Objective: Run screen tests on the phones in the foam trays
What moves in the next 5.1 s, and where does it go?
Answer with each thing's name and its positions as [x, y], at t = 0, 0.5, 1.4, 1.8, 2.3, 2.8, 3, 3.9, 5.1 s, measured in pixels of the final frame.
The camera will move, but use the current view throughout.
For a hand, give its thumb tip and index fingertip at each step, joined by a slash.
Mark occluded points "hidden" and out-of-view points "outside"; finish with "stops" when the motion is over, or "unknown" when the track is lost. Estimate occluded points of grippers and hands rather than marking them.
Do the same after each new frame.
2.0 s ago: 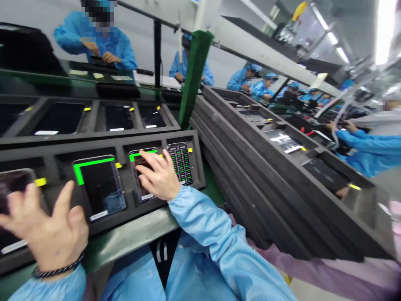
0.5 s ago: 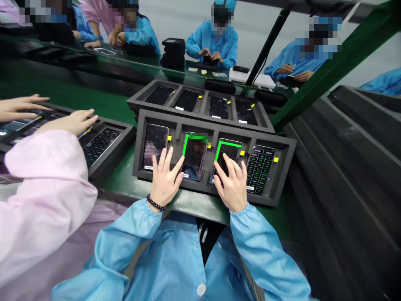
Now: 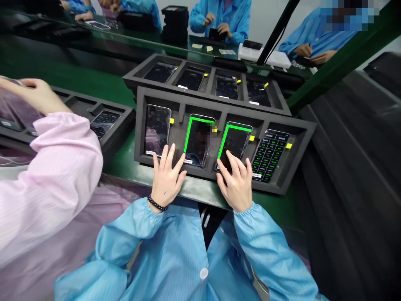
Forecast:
left hand: [184, 170]/[186, 154] [184, 175]/[184, 164] [167, 173]/[163, 159] [167, 173]/[163, 159] [167, 173]/[163, 160] [167, 173]/[164, 160] [167, 173]/[164, 160] [116, 162]/[141, 152] [172, 169]/[169, 156]
right hand: [219, 172]/[218, 161] [216, 178]/[215, 173] [212, 142]/[211, 129] [208, 163]/[205, 155] [203, 173]/[201, 169] [186, 171]/[183, 166] [186, 172]/[182, 164] [203, 172]/[202, 170] [249, 153]/[247, 142]

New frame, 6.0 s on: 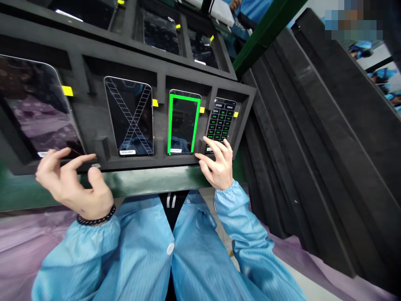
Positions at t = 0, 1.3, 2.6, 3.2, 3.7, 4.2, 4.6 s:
right hand: [200, 159]/[196, 155] [175, 163]/[170, 157] [205, 111]/[199, 99] [196, 125]/[190, 117] [181, 149]/[178, 141] [173, 162]/[170, 158] [178, 109]/[174, 97]

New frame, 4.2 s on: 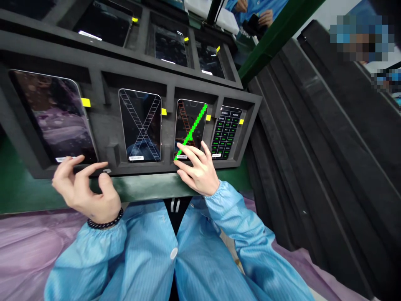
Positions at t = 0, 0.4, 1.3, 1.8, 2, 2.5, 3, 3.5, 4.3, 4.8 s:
left hand: [110, 175]/[109, 163] [107, 174]/[107, 162] [107, 174]/[108, 162] [108, 176]/[107, 163] [109, 176]/[108, 162] [110, 174]/[108, 164] [103, 173]/[105, 163] stops
right hand: [179, 169]/[176, 164] [185, 118]/[182, 107] [191, 136]/[186, 125] [198, 157]/[193, 147] [200, 165]/[195, 156] [200, 157]/[197, 159] [161, 114]/[158, 98] [156, 126]/[152, 113] [133, 166]/[131, 155] [132, 136]/[124, 119]

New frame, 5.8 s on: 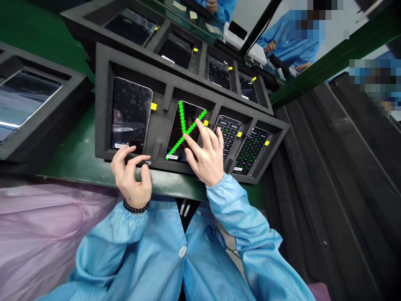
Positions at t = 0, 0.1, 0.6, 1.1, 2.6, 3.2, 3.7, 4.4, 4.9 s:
left hand: [145, 164]/[149, 158] [145, 164]/[150, 158] [146, 165]/[150, 158] [151, 150]/[153, 140] [173, 149]/[173, 128] [168, 179]/[173, 158] stops
right hand: [186, 148]/[184, 137] [188, 152]/[185, 141] [191, 173]/[188, 164] [222, 160]/[215, 152] [242, 156]/[234, 149] [215, 179]/[209, 171] [212, 176]/[208, 166] stops

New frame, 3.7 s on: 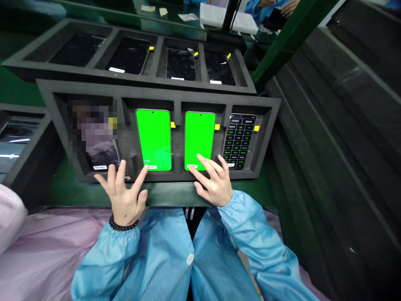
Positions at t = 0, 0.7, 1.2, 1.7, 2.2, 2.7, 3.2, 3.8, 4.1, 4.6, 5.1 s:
smartphone with protective film and yellow tab: [155, 140] [155, 140] [155, 140] [155, 140] [155, 140] [160, 144] [171, 176] [191, 233] [190, 242] [191, 250] [203, 232]
left hand: [148, 188]/[147, 168] [146, 188]/[145, 168] [147, 187]/[147, 169] [147, 188]/[149, 171] [139, 181]/[134, 160] [157, 150]/[138, 128] unknown
right hand: [196, 179]/[190, 168] [199, 178]/[193, 170] [199, 178]/[192, 168] [197, 178]/[190, 169] [201, 177]/[195, 172] [209, 172]/[201, 168] [217, 174]/[208, 167] [211, 202]/[218, 221] outside/[220, 276] outside/[228, 295] [208, 200]/[211, 209]

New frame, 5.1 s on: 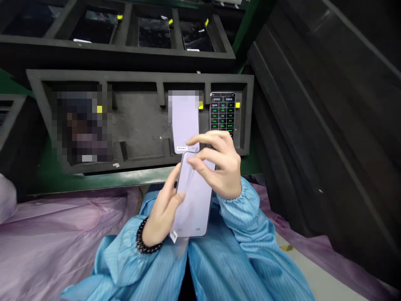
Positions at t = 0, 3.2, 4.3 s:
smartphone with protective film and yellow tab: [193, 196] [177, 187] [146, 123]
left hand: [184, 186]/[181, 161] [161, 178]/[160, 155] [131, 107]/[132, 90]
right hand: [188, 156]/[195, 169] [185, 225]/[178, 221] [225, 144]/[218, 147]

